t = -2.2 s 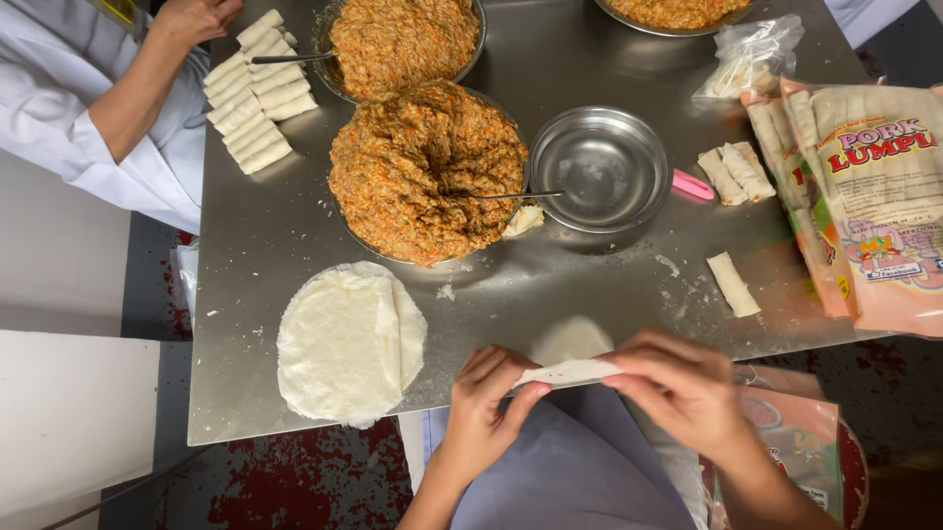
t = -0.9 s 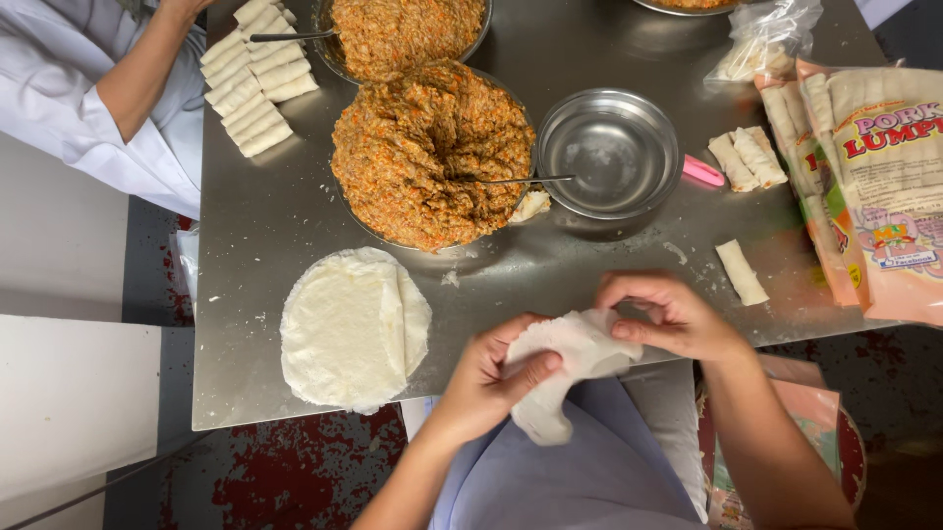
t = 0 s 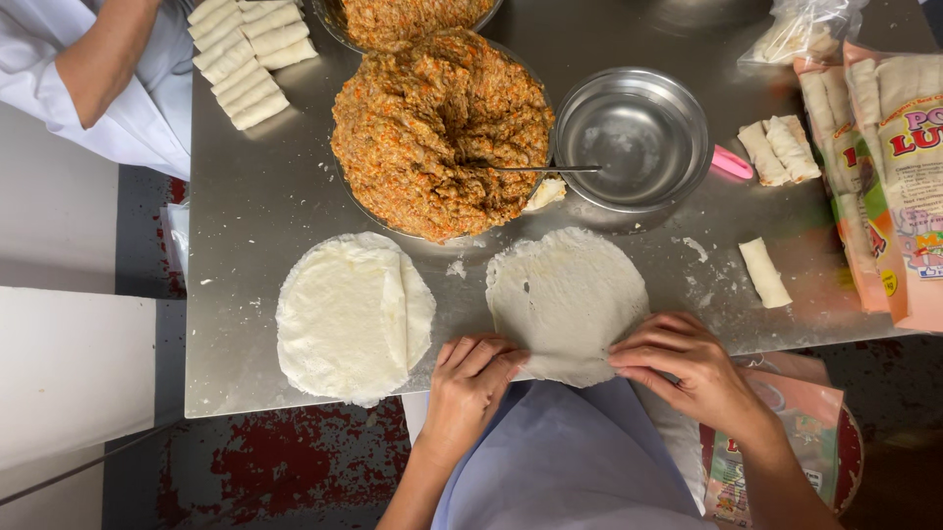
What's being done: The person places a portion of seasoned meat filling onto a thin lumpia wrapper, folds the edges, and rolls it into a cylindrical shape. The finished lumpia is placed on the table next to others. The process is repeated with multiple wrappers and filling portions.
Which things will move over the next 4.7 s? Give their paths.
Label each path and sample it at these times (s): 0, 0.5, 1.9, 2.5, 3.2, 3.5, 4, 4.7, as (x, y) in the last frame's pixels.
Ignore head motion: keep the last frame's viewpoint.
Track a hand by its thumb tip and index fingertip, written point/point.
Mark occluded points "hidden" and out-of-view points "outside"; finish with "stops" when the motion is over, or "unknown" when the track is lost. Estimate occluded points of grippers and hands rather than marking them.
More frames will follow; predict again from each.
metal fork: (536, 168) (536, 168) (536, 168) (521, 163) (514, 131) (519, 99) (520, 131) (622, 291)
left hand: (519, 368)/(522, 355) (520, 354)/(511, 318) (514, 313)/(506, 282) (514, 309)/(503, 268) (507, 307)/(502, 274) (506, 307)/(501, 276) (506, 308)/(503, 281) (541, 385)/(525, 348)
right hand: (623, 380)/(615, 363) (584, 223)/(597, 181) (550, 312)/(548, 245) (540, 182)/(534, 160) (545, 132)/(527, 111) (573, 105)/(564, 104) (557, 131)/(551, 124) (658, 297)/(640, 279)

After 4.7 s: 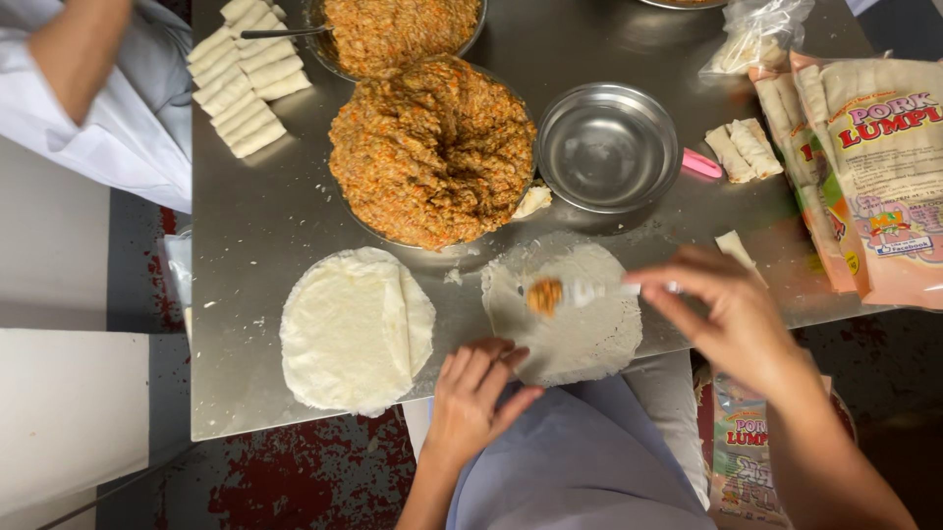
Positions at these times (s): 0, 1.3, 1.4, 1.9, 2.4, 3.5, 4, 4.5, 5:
metal fork: (611, 290) (604, 351) (619, 344) (625, 225) (560, 186) (571, 195) (515, 181) stops
portion of orange meat filling: (545, 296) (564, 334) (562, 335) (567, 336) (567, 336) (567, 336) (561, 330) (556, 332) (554, 345)
left hand: (540, 388)/(522, 352) (539, 386)/(541, 370) (538, 387)/(540, 370) (538, 384)/(540, 371) (535, 383)/(540, 369) (552, 381)/(542, 369) (545, 328)/(532, 325) (558, 348)/(548, 318) (550, 357)/(541, 336)
right hand: (646, 296)/(628, 279) (652, 359)/(638, 346) (668, 357)/(653, 342) (657, 239)/(653, 230) (601, 205)/(594, 199) (637, 232)/(620, 215) (575, 307)/(573, 273) (570, 350)/(565, 322) (566, 356)/(567, 333)

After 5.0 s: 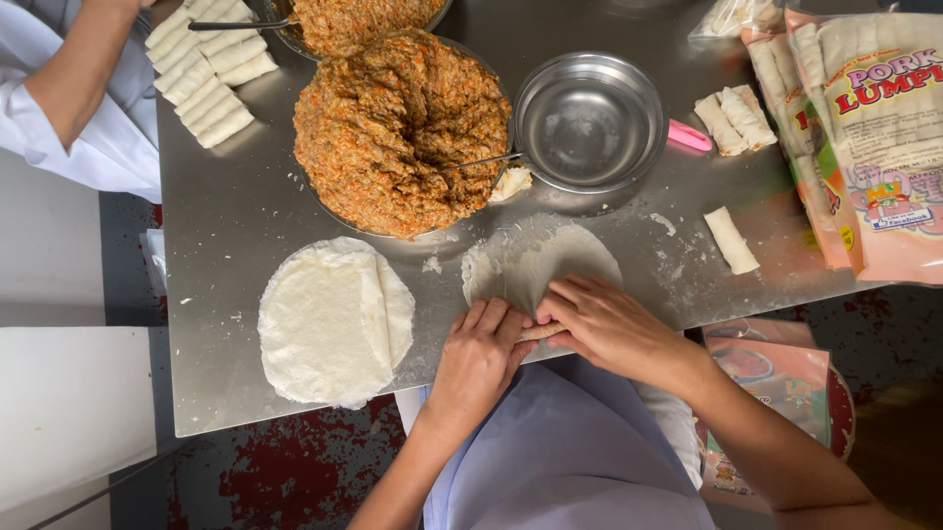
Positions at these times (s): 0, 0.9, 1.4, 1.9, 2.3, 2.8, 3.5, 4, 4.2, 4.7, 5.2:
thin round lumpia wrapper: (539, 290) (536, 289) (538, 294) (552, 286) (559, 282) (535, 290) (534, 283) (540, 281) (540, 279) (538, 266) (534, 249)
portion of orange meat filling: (539, 331) (544, 315) (545, 317) (554, 312) (560, 307) hidden hidden hidden hidden hidden hidden
left hand: (534, 345)/(523, 324) (528, 367)/(501, 315) (485, 344)/(474, 311) (528, 339)/(514, 322) (517, 335)/(532, 299) (531, 334)/(527, 312) (531, 310)/(533, 296) (529, 303)/(524, 280) (517, 296)/(523, 273) (528, 281)/(519, 258) (521, 264)/(517, 241)
right hand: (549, 342)/(550, 320) (560, 354)/(575, 283) (565, 341)/(568, 282) (549, 340)/(539, 314) (603, 306)/(594, 287) (559, 322)/(557, 301) (551, 309)/(547, 291) (547, 303)/(545, 279) (552, 290)/(546, 271) (548, 274)/(547, 253) (552, 251)/(538, 230)

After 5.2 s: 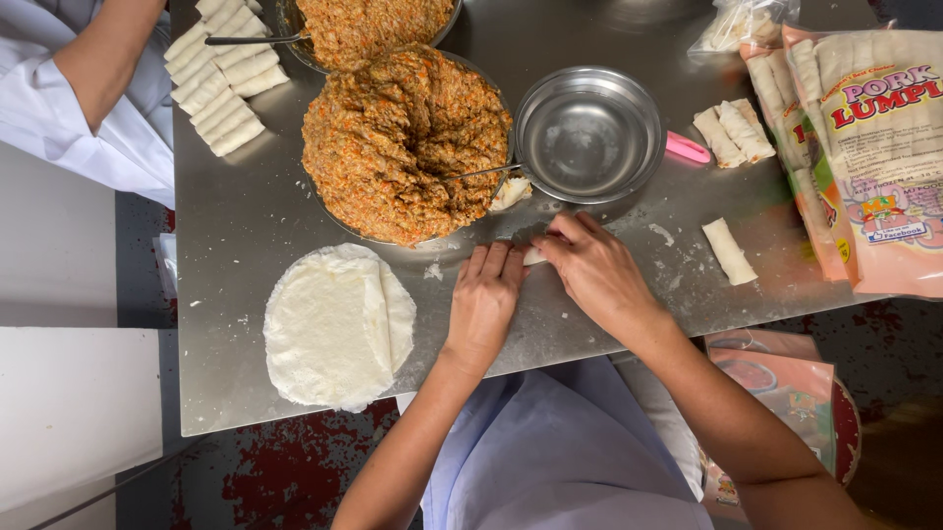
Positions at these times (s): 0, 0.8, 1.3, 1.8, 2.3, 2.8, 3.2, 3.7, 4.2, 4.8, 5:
thin round lumpia wrapper: (533, 256) (523, 255) (668, 291) (762, 239) (712, 283) stops
thin round lumpia wrapper: (336, 325) (336, 325) (336, 325) (336, 325) (359, 332) (422, 318) (527, 337) (550, 291) (543, 290) (541, 300) (552, 305)
left hand: (522, 271)/(518, 248) (520, 270)/(513, 227) (473, 337)/(450, 297) (470, 357)/(456, 324) (347, 311)/(293, 300) (416, 337)/(414, 337) (476, 331)/(452, 291) (464, 313)/(471, 297) (514, 360)/(510, 327) (494, 350)/(476, 309) (488, 340)/(469, 305)
right hand: (553, 259)/(539, 238) (538, 269)/(535, 244) (651, 317)/(651, 292) (735, 256)/(777, 218) (593, 309)/(583, 290) (516, 341)/(511, 297) (557, 304)/(544, 287) (561, 364)/(539, 345) (553, 376)/(542, 352) (564, 297)/(560, 266) (558, 221)/(570, 173)

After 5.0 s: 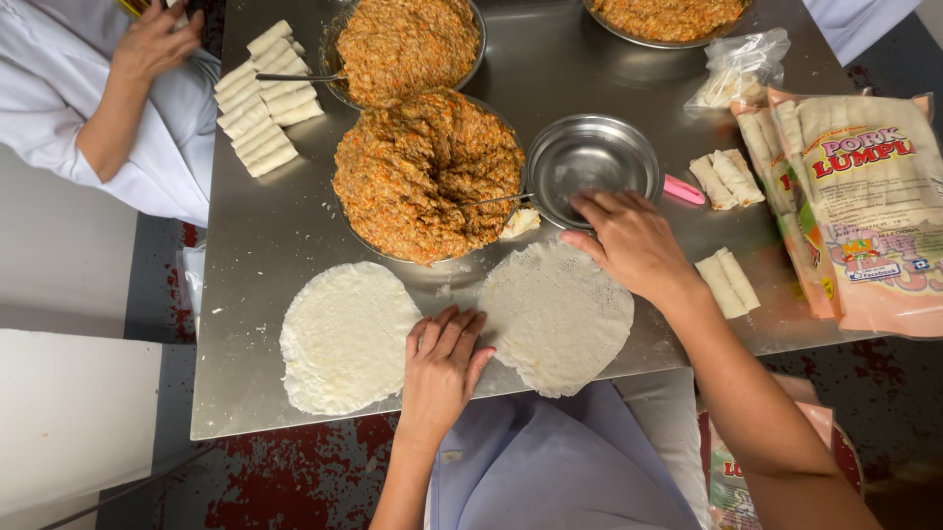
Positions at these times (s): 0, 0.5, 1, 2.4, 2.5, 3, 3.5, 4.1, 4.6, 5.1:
thin round lumpia wrapper: (557, 317) (549, 319) (551, 322) (551, 322) (551, 322) (551, 322) (552, 308) (550, 301) (540, 302) (547, 305)
metal fork: (497, 200) (497, 200) (497, 200) (538, 176) (538, 170) (553, 212) (605, 306) (509, 184) (486, 185) (486, 185)
portion of orange meat filling: hidden hidden hidden (466, 193) (476, 186) (483, 226) (547, 327) (545, 325) (536, 313) (545, 336)
left hand: (496, 349)/(479, 315) (500, 327)/(490, 294) (490, 323)/(479, 294) (486, 323)/(480, 303) (486, 324)/(480, 302) (483, 329)/(479, 308) (541, 390)/(541, 370) (541, 361)/(534, 354) (523, 285)/(518, 274) (541, 346)/(532, 326)
right hand: (563, 238)/(574, 196) (517, 313)/(521, 249) (589, 236)/(589, 195) (543, 177)/(554, 170) (557, 175)/(572, 169) (570, 218)/(579, 213) (646, 309)/(654, 294) (571, 207)/(559, 189) (547, 307)/(539, 280) (549, 347)/(550, 325)

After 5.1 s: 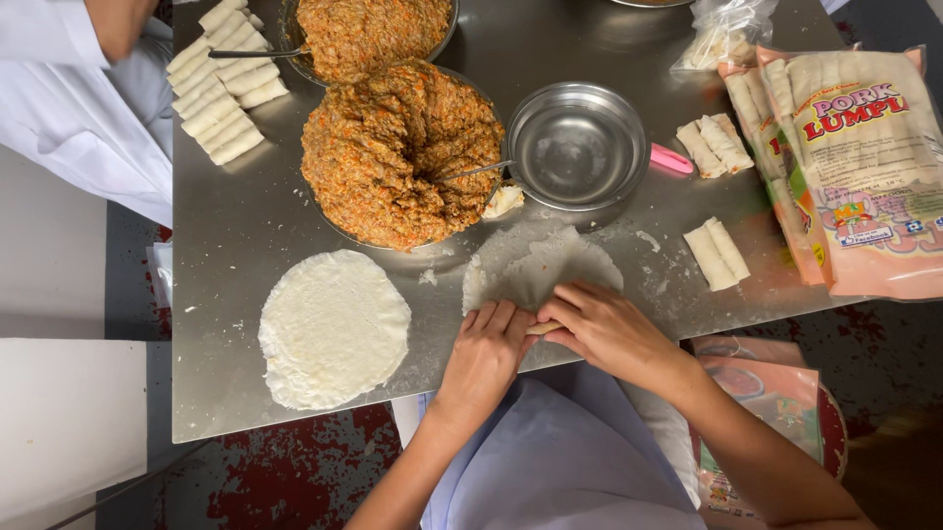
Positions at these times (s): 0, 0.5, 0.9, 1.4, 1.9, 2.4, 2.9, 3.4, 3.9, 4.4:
thin round lumpia wrapper: (542, 294) (537, 291) (544, 294) (551, 284) (536, 288) (530, 292) (530, 284) (542, 283) (539, 273) (536, 258)
portion of orange meat filling: (541, 327) (536, 315) (544, 314) (548, 307) hidden hidden hidden hidden hidden hidden
left hand: (536, 338)/(526, 317) (525, 339)/(514, 302) (516, 346)/(510, 308) (503, 336)/(513, 316) (540, 335)/(539, 312) (532, 336)/(518, 295) (522, 300)/(519, 289) (520, 299)/(523, 285) (518, 289)/(517, 266) (520, 276)/(517, 254)
right hand: (545, 338)/(546, 316) (551, 336)/(549, 297) (562, 346)/(567, 291) (592, 309)/(579, 289) (546, 326)/(546, 292) (552, 325)/(542, 306) (546, 309)/(546, 288) (552, 297)/(551, 276) (551, 284)/(551, 260) (553, 260)/(540, 241)

